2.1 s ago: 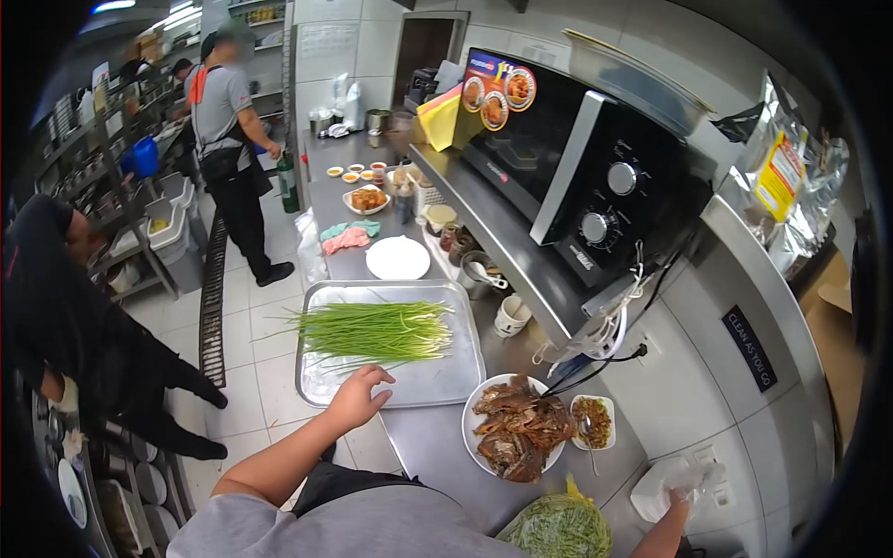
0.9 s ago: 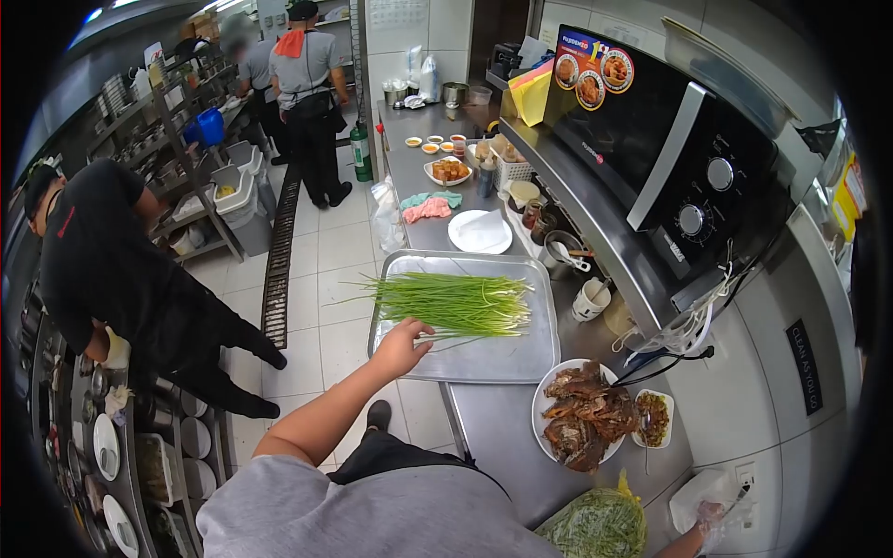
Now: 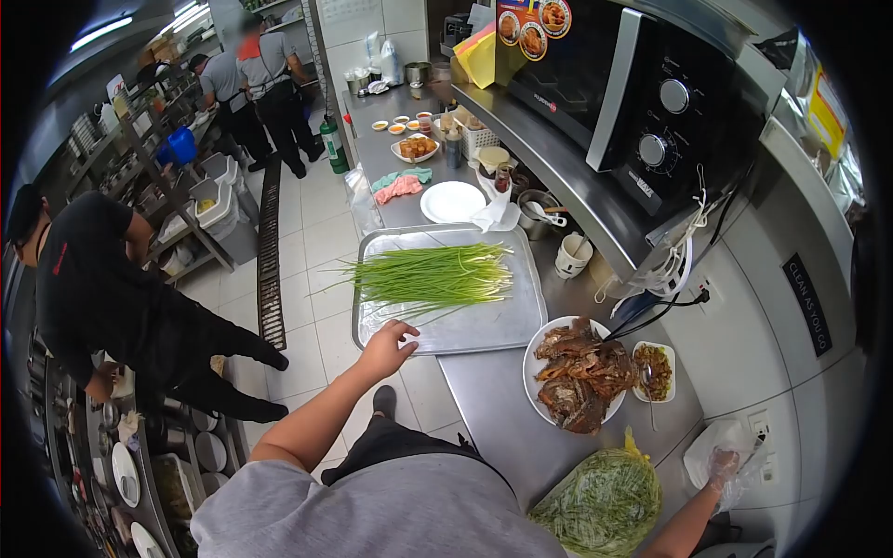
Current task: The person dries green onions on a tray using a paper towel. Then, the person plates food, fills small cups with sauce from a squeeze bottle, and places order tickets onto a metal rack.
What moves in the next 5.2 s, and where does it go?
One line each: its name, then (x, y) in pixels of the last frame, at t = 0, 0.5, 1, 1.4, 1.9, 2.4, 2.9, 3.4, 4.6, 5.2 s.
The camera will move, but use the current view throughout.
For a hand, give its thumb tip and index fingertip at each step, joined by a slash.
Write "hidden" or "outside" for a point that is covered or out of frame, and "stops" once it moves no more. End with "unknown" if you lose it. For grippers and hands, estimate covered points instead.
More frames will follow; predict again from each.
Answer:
bunch of green onions: (433, 275) (433, 275) (433, 275) (433, 275) (435, 268) (433, 253) (429, 251) (433, 262) (444, 293) (418, 338)
white paper towel: hidden hidden hidden (735, 469) (653, 442) (520, 296) (432, 299) (375, 272) (470, 299) (431, 243)
left hand: (416, 346)/(415, 336) (412, 350)/(411, 338) (408, 354)/(407, 343) (398, 343)/(395, 329) (439, 288)/(448, 236) (424, 258)/(439, 237) (423, 250)/(435, 231) (427, 254)/(441, 236) (430, 280)/(441, 257) (426, 323)/(443, 302)
right hand: (725, 448)/(722, 455) (720, 451)/(721, 458) (722, 449)/(728, 449) (725, 491)/(724, 493) (645, 432)/(663, 438) (499, 307)/(510, 292) (415, 321)/(409, 300) (350, 284)/(340, 266) (476, 313)/(476, 296) (407, 239)/(405, 238)

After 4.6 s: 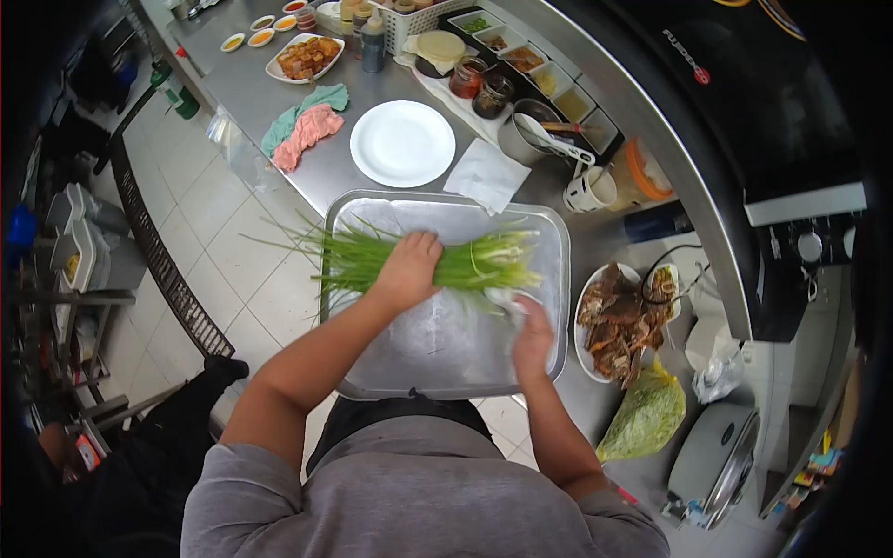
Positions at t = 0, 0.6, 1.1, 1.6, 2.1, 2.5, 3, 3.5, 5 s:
metal tray: (446, 296) (446, 296) (446, 296) (428, 263) (425, 271) (424, 275) (429, 276) (439, 294) (469, 282)
bunch of green onions: (430, 262) (418, 325) (430, 307) (445, 318) (445, 318) (445, 318) (445, 318) (445, 318) (433, 262)
white paper towel: (511, 301) (411, 223) (398, 231) (331, 273) (344, 300) (341, 254) (441, 207) (499, 244) (500, 362)
left hand: (435, 281)/(440, 244) (461, 345)/(469, 309) (491, 339)/(486, 292) (325, 351)/(344, 358) (315, 358)/(347, 356) (321, 362)/(340, 360) (316, 354)/(324, 344) (303, 343)/(257, 333) (489, 285)/(481, 236)
right hand: (527, 320)/(520, 298) (372, 229)/(367, 227) (383, 222)/(378, 218) (318, 305)/(316, 305) (338, 272)/(331, 256) (361, 251)/(352, 233) (448, 189)/(432, 182) (492, 211)/(492, 216) (517, 330)/(508, 320)

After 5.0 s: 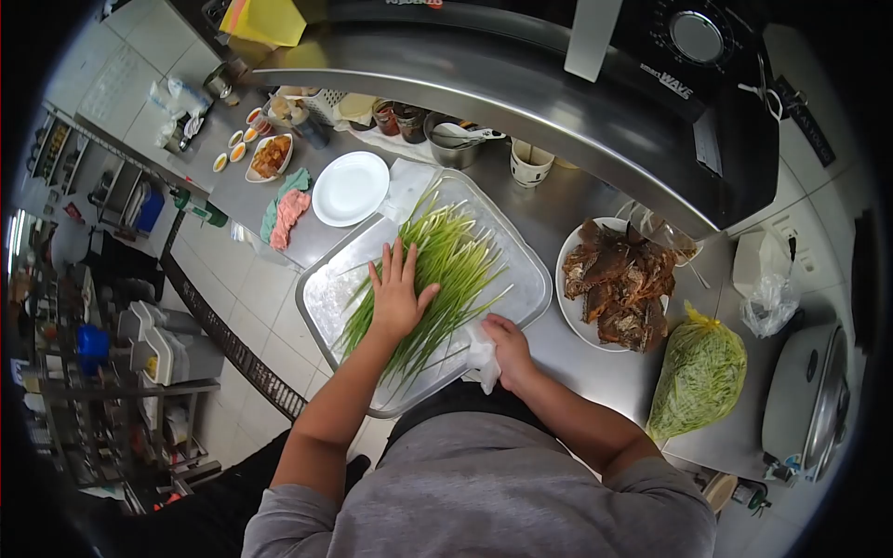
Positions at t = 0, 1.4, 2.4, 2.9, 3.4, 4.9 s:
bunch of green onions: (421, 283) (418, 285) (413, 285) (424, 290) (431, 287) (411, 267)
white paper towel: (481, 357) (460, 215) (500, 325) (501, 325) (504, 323) (534, 326)
flat white paper towel: (409, 186) (409, 186) (409, 186) (409, 186) (409, 186) (483, 286)
left hand: (440, 288)/(415, 248) (456, 307)/(424, 260) (435, 307)/(429, 284) (416, 274)/(414, 259) (423, 288)/(415, 265) (463, 262)/(478, 260)
right hand: (484, 321)/(485, 315) (467, 225)/(464, 222) (494, 320)/(496, 317) (498, 321)/(499, 319) (499, 323)/(499, 319) (522, 286)/(509, 271)

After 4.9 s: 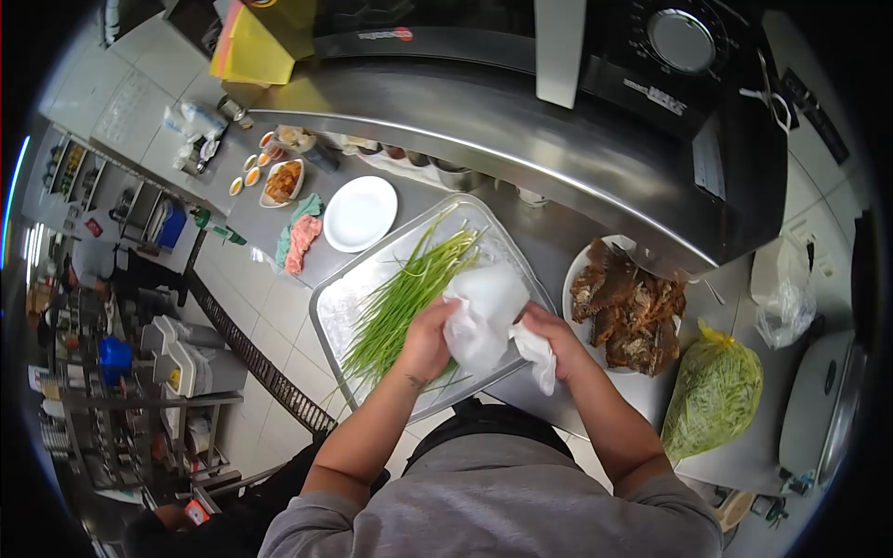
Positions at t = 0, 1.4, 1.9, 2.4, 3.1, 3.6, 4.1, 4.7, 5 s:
metal tray: (430, 307) (434, 311) (456, 317) (456, 322) (449, 320) (446, 317) (445, 313) stops
bunch of green onions: (409, 300) (434, 296) (447, 302) (442, 305) (445, 309) (447, 312) (445, 306) (445, 305) (437, 309)
white paper towel: (536, 354) (514, 368) (522, 366) (523, 365) hidden hidden hidden hidden hidden
flat white paper towel: (484, 314) (358, 210) stops
left hand: (459, 294)/(476, 291) (464, 351)/(463, 309) (475, 380)/(485, 348) (438, 309)/(437, 292) unknown
right hand: (522, 315)/(511, 298) (503, 378)/(511, 365) (513, 374)/(521, 363) (514, 374)/(522, 363) (513, 374)/(520, 361) stops

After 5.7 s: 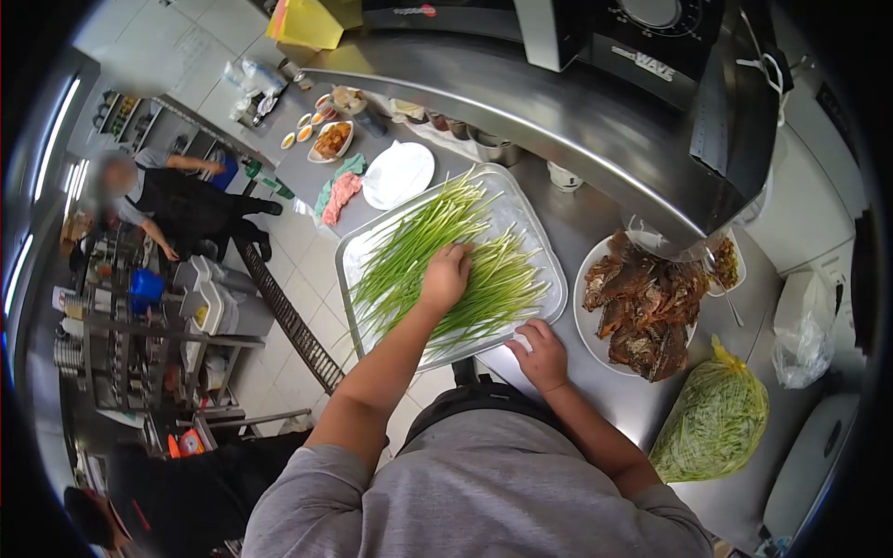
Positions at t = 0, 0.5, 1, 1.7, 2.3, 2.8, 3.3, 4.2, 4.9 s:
metal tray: (451, 271) (435, 277) (436, 279) (409, 283) (425, 281) (355, 336) (263, 326) (217, 261) (163, 229)
bunch of green onions: (444, 268) (442, 274) (442, 274) (431, 279) (441, 276) (363, 340) (268, 329) (229, 259) (171, 228)
white paper towel: hidden (506, 392) (365, 280) hidden hidden (480, 239) (466, 205) (132, 218) hidden
left hand: (472, 263)/(473, 249) (363, 306)/(339, 285) (354, 322)/(359, 317) (344, 339)/(332, 323) (397, 372)/(404, 360) (332, 435)/(333, 416) (262, 403)/(262, 392) (216, 297)/(220, 295) (155, 259)/(158, 255)
right hand: (509, 344)/(520, 333) (511, 379)/(519, 359) (367, 277)/(361, 268) (408, 261)/(408, 263) (471, 224)/(468, 213) (457, 209)/(465, 200) (457, 220)/(464, 206) (140, 221)/(134, 214) (180, 199)/(182, 201)

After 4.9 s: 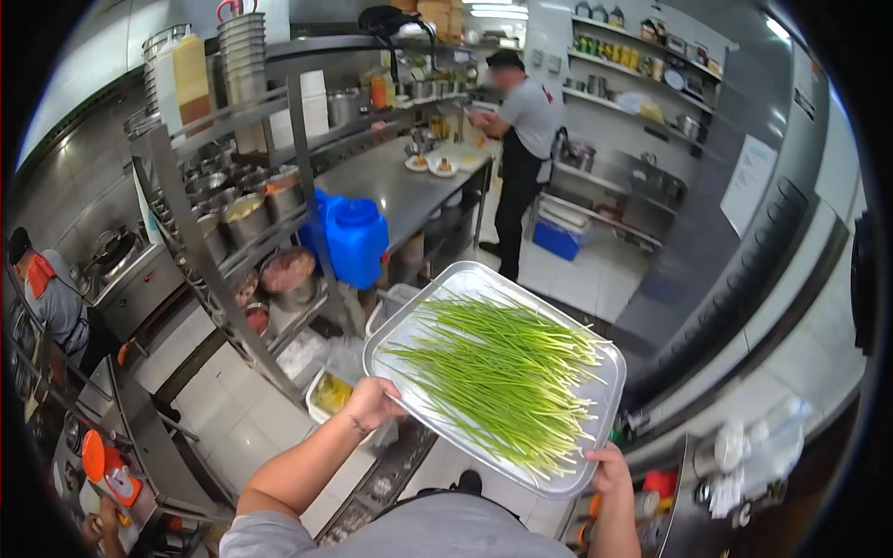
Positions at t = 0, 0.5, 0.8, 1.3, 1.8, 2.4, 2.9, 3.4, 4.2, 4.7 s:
metal tray: (494, 378) (450, 87) (397, 23) (345, 30) (336, 32) hidden hidden hidden hidden hidden
bunch of green onions: (500, 377) (453, 81) (396, 17) hidden hidden hidden hidden hidden hidden hidden
white dish of spring rolls: (442, 166) (442, 166) (442, 166) (442, 166) (442, 166) (442, 166) (515, 198) (551, 241) (566, 440) outside
white dish of spring rolls: (417, 163) (417, 163) (417, 163) (417, 163) (417, 163) (417, 163) (417, 163) (417, 163) (510, 300) (583, 427)
left hand: (397, 388)/(412, 379) (351, 254)/(371, 254) (354, 245)/(364, 247) (336, 271)/(343, 272) (331, 278)/(340, 281) (376, 257)/(384, 262) (463, 203)/(470, 213) (436, 178)/(436, 197) unknown
right hand: (589, 451)/(579, 433) (522, 111)/(514, 98) (438, 25)/(434, 21) (355, 22)/(353, 22) (348, 33)/(347, 41) (396, 226)/(388, 220) (517, 209)/(516, 209) (564, 254)/(553, 254) unknown

